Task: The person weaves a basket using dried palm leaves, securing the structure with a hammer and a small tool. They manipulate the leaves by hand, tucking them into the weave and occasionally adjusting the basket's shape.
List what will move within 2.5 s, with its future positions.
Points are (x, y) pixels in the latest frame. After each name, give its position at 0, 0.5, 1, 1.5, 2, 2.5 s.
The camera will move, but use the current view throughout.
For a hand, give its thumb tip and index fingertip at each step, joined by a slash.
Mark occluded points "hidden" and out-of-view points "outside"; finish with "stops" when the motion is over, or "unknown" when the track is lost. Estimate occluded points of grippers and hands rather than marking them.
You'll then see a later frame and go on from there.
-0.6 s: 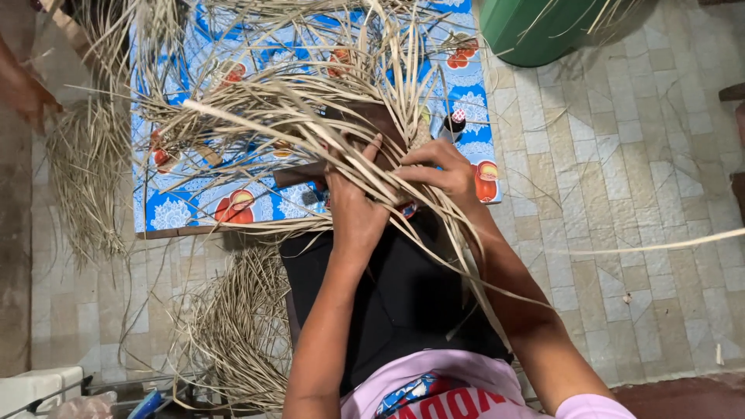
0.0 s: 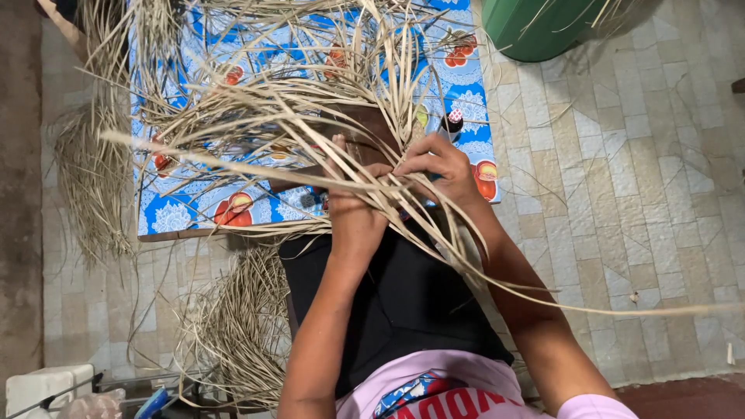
left hand: (391, 178)/(383, 167) (393, 182)/(371, 145) (395, 177)/(389, 166) (394, 185)/(388, 160) (398, 179)/(392, 161) (400, 177)/(386, 144)
right hand: (397, 177)/(398, 171) (387, 174)/(392, 153) (410, 195)/(409, 183) (400, 151)/(394, 141) (418, 184)/(415, 172) (405, 164)/(403, 153)

